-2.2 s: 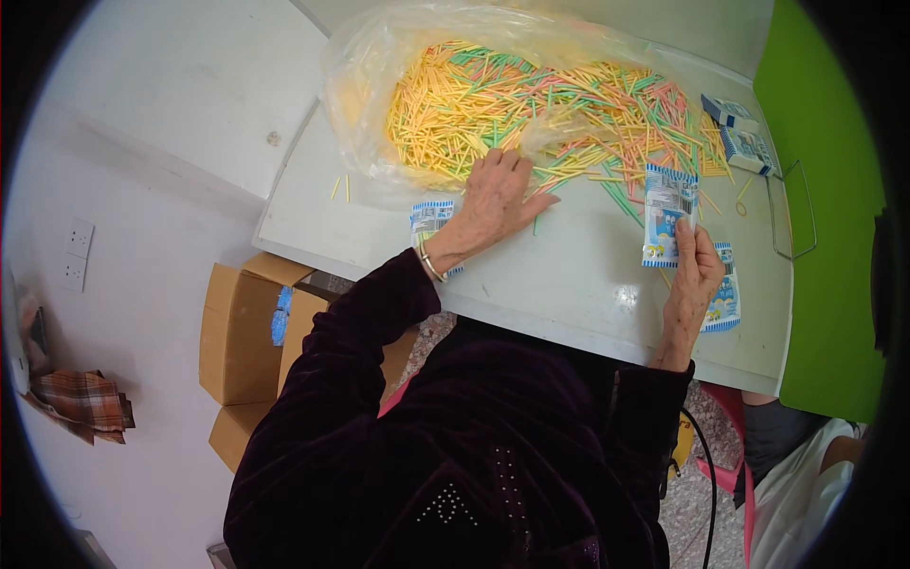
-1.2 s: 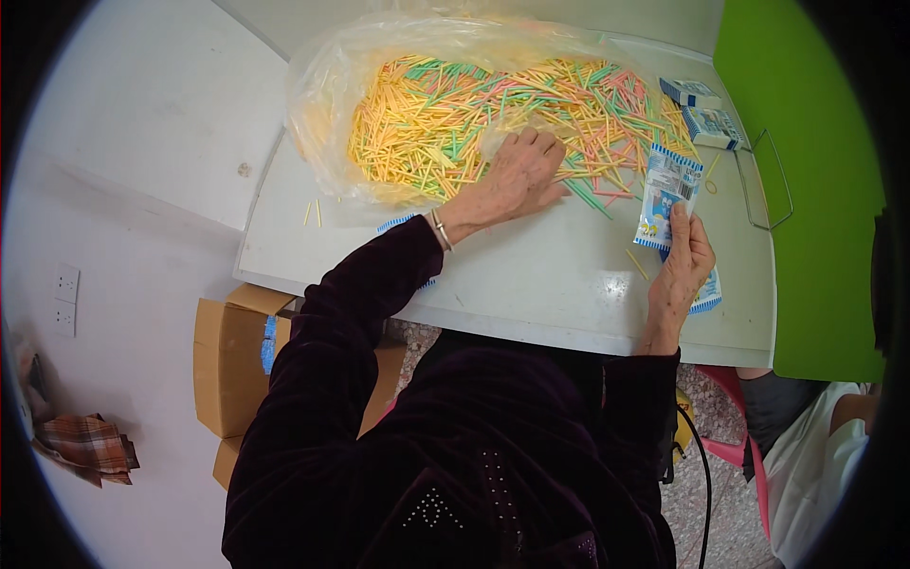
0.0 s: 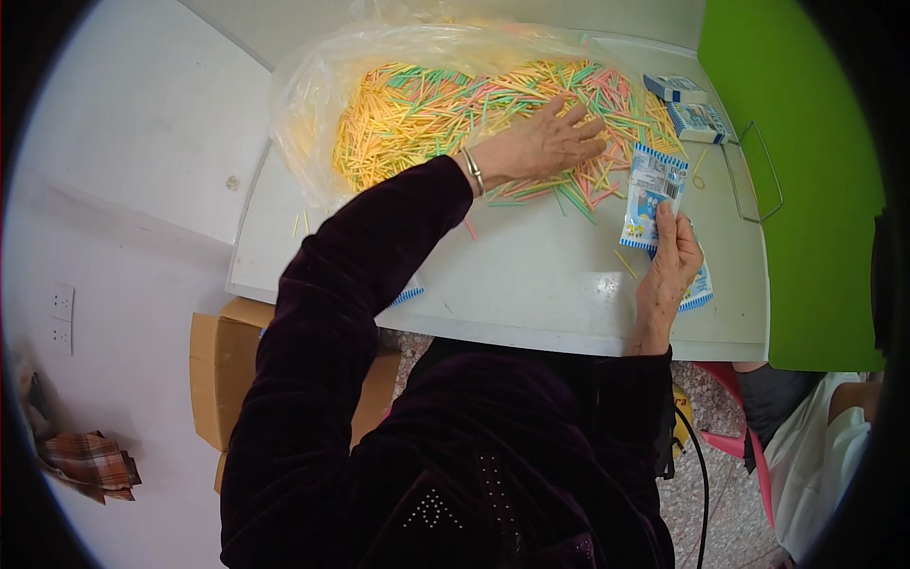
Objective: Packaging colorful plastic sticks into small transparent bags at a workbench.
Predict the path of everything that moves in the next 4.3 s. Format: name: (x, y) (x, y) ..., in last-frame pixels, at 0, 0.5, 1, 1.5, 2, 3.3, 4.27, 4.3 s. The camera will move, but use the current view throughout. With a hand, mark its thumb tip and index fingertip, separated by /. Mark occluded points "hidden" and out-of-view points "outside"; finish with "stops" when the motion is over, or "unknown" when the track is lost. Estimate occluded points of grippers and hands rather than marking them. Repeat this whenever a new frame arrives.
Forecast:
small blue-printed clear bag: (653, 198) (652, 199) (644, 199) (644, 197) (612, 168) (591, 134) (559, 212) (560, 213)
bunch of yellow and pink sticks: hidden hidden hidden (594, 130) (549, 128) (532, 135) stops
left hand: (568, 152)/(601, 143) (577, 152)/(606, 149) (548, 150)/(601, 151) (577, 154)/(591, 147) (555, 112)/(564, 116) (532, 108)/(544, 114) (553, 109)/(572, 141) (556, 113)/(575, 144)
right hand: (665, 206)/(653, 213) (663, 206)/(651, 211) (657, 204)/(642, 213) (657, 204)/(643, 207) (627, 175)/(616, 168) (600, 141)/(596, 129) (569, 206)/(562, 217) (569, 208)/(562, 218)

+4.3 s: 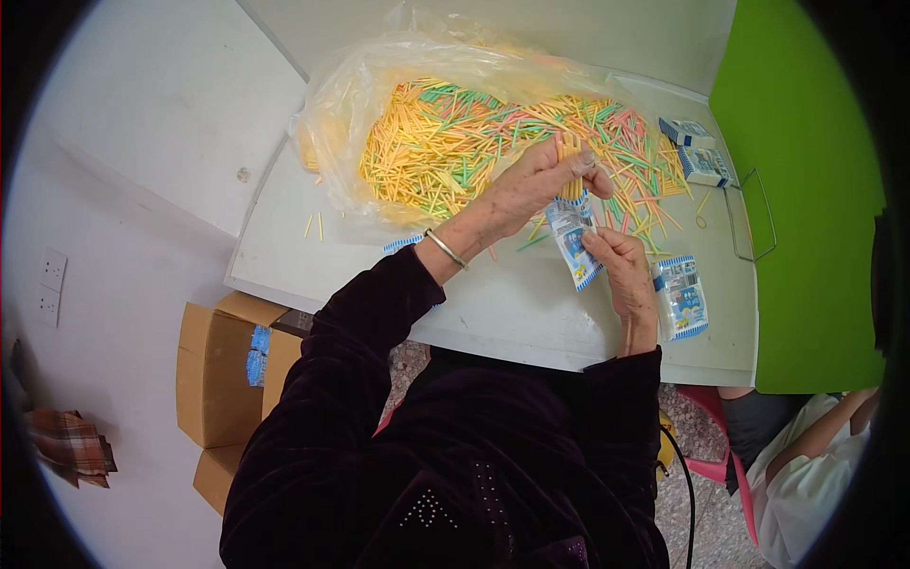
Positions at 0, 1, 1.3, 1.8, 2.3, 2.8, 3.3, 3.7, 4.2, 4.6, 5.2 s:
small blue-printed clear bag: (576, 240) (571, 255) (571, 256) (578, 254) (581, 258) (574, 246) (575, 249) (571, 243) (573, 242) (575, 240) (570, 247)
bunch of yellow and pink sticks: (570, 166) (557, 185) (559, 186) (560, 191) (566, 212) (575, 233) (575, 251) (572, 249) (571, 250) (574, 248) (568, 253)
left hand: (592, 150)/(602, 179) (575, 177)/(575, 184) (575, 172)/(583, 186) (569, 177)/(578, 189) (578, 208)/(588, 206) (579, 215)/(587, 189) (575, 236)/(587, 204) (571, 236)/(588, 198) (576, 237)/(589, 189) (571, 238)/(584, 190) (583, 243)/(589, 212)
right hand: (585, 237)/(577, 246) (582, 245)/(578, 263) (582, 247)/(580, 264) (589, 249)/(576, 252) (590, 250)/(578, 258) (589, 246)/(574, 242) (590, 243)/(574, 239) (576, 253)/(564, 247) (575, 259)/(564, 249) (580, 256)/(572, 248) (574, 262)/(564, 258)

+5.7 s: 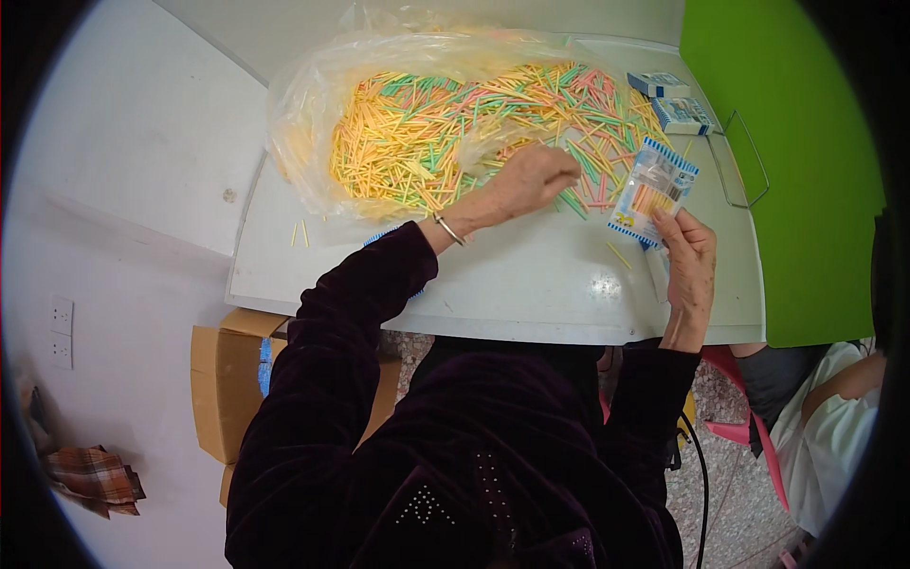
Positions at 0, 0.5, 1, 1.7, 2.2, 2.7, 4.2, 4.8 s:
small blue-printed clear bag: (653, 193) (612, 202) (577, 219) (550, 234) (498, 270) stops
small blue-printed clear bag: hidden hidden hidden (672, 254) (662, 254) (662, 254) (532, 225) (526, 227)
bunch of yellow and pink sticks: (650, 201) (610, 211) (577, 226) (551, 241) (498, 274) stops
left hand: (571, 181)/(576, 172) (565, 195)/(577, 186) (546, 129)/(547, 102) (554, 218)/(559, 210) (538, 244)/(530, 225) (570, 241)/(563, 223) (480, 162)/(478, 149) (428, 131)/(427, 112)
right hand: (656, 212)/(645, 205) (620, 220)/(609, 215) (589, 231)/(579, 234) (571, 250)/(566, 251) (679, 239)/(689, 239) (681, 236)/(690, 235) (549, 221)/(562, 237) (543, 222)/(561, 246)

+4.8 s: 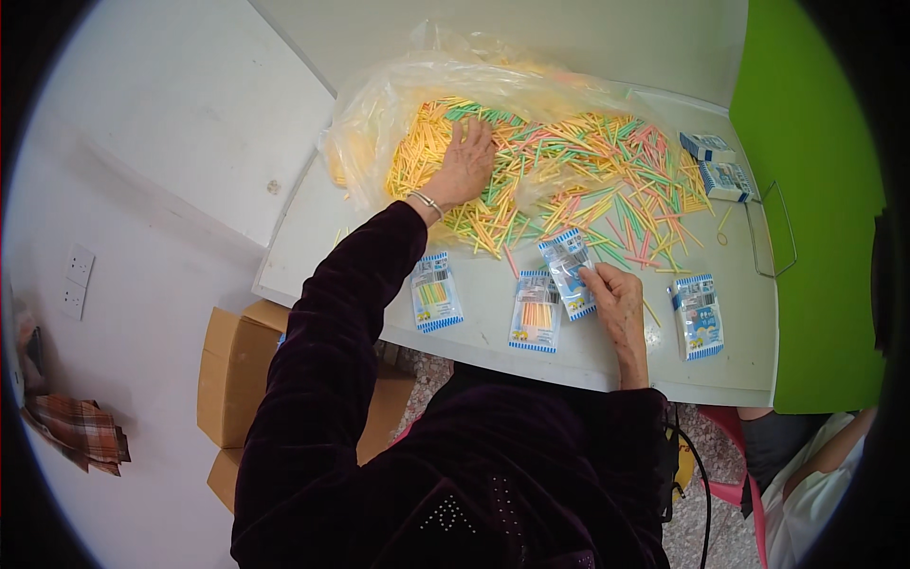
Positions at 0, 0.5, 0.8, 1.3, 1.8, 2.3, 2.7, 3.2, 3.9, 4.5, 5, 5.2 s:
small blue-printed clear bag: (570, 273) (573, 273) (579, 268) (640, 204) (605, 202) (625, 206) (574, 232) (563, 243) (564, 249) (561, 254) (563, 248) (564, 243)
bunch of yellow, pink and green sticks: hidden hidden (469, 133) (540, 201) (582, 258) (524, 160) (472, 138) (530, 152) (533, 176) (532, 185) (546, 210) (563, 239)
left hand: (484, 162)/(485, 143) (472, 161)/(472, 146) (468, 151)/(463, 142) (544, 188)/(548, 205) (605, 250)/(604, 267) (541, 157)/(552, 177) (482, 129)/(493, 138) (542, 134)/(569, 160) (550, 172)/(575, 187) (553, 192)/(577, 204) (549, 190)/(564, 186) (543, 180)/(559, 177)
right hand: (586, 270)/(598, 295) (585, 270)/(598, 290) (590, 265)/(590, 283) (638, 213)/(629, 198) (611, 203)/(595, 199) (631, 211)/(625, 198) (583, 231)/(575, 228) (574, 241)/(562, 240) (576, 248)/(563, 251) (572, 253)/(560, 255) (575, 249)/(562, 243) (578, 244)/(564, 238)

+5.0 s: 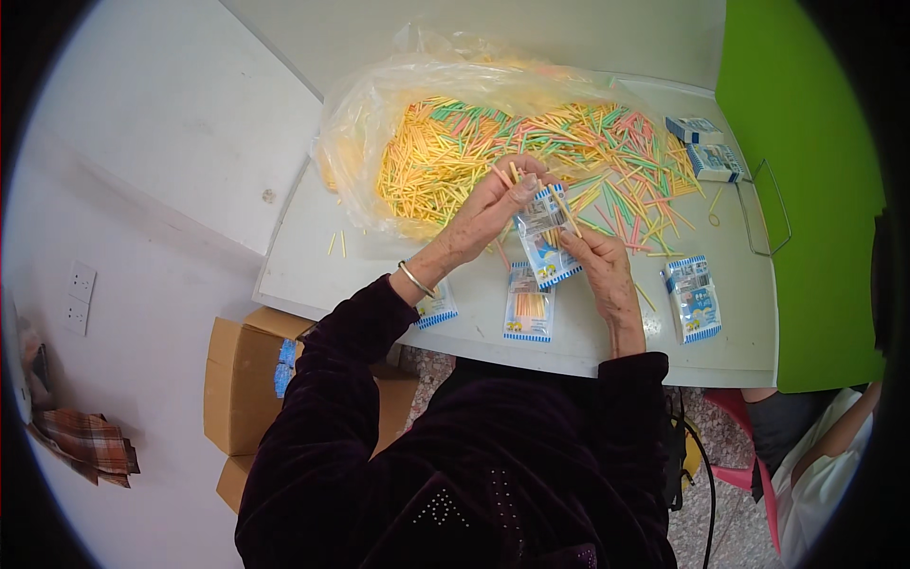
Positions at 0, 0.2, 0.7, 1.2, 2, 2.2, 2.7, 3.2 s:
small blue-printed clear bag: (549, 236) (550, 231) (558, 216) (573, 225) (632, 217) (621, 223) (595, 237) (557, 259)
bunch of yellow, pink and green sticks: (530, 201) (550, 228) (559, 225) (569, 235) (628, 225) (616, 229) (592, 245) (557, 268)
left hand: (531, 180)/(548, 175) (526, 171)/(543, 168) (561, 200)/(567, 172) (580, 204)/(583, 183) (578, 194)/(579, 182) (568, 164)/(566, 153) (585, 165)/(590, 160) (556, 236)/(559, 236)
right hand: (564, 238)/(550, 233) (566, 233)/(553, 228) (571, 224)/(559, 221) (578, 230)/(569, 226) (640, 220)/(625, 215) (628, 225)/(613, 226) (606, 239)/(588, 240) (599, 244)/(585, 241)

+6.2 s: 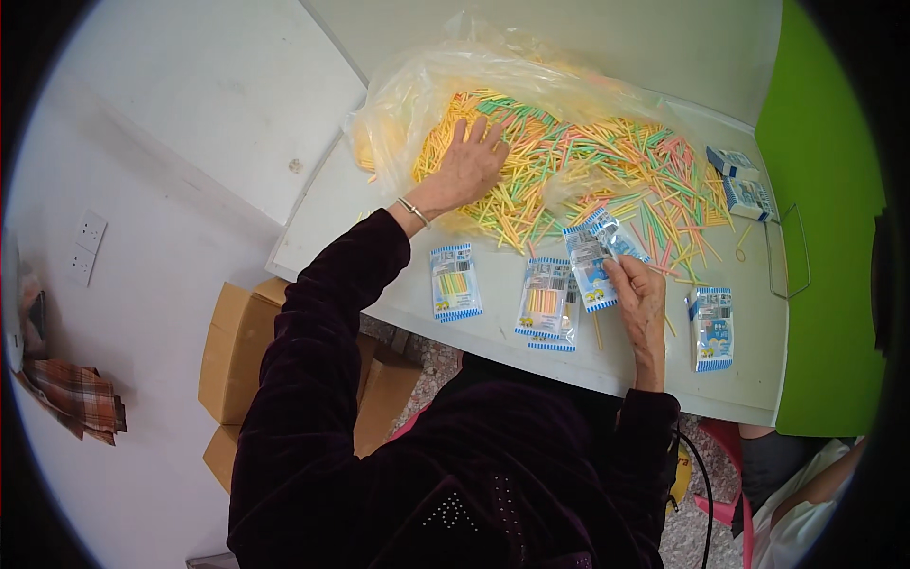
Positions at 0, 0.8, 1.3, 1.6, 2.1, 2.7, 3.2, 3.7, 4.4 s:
small blue-printed clear bag: (593, 267) (594, 266) (612, 251) (644, 212) (645, 169) (649, 196) (641, 129) (381, 112) (611, 252)
bunch of yellow sticks: hidden hidden (505, 121) (538, 163) (604, 222) (592, 221) (579, 230) (569, 202) (552, 161)
left hand: (496, 171)/(503, 145) (505, 152)/(505, 137) (510, 133)/(510, 137) (551, 162)/(560, 179) (614, 218)/(623, 234) (603, 221)/(611, 237) (587, 224)/(597, 240) (574, 231)/(584, 236) (566, 153)/(585, 166)
right hand: (610, 262)/(613, 279) (612, 261)/(614, 280) (626, 249)/(623, 270) (651, 220)/(640, 213) (649, 180)/(642, 169) (662, 201)/(650, 193) (636, 142)/(628, 136) (399, 94)/(423, 103) (623, 249)/(617, 259)

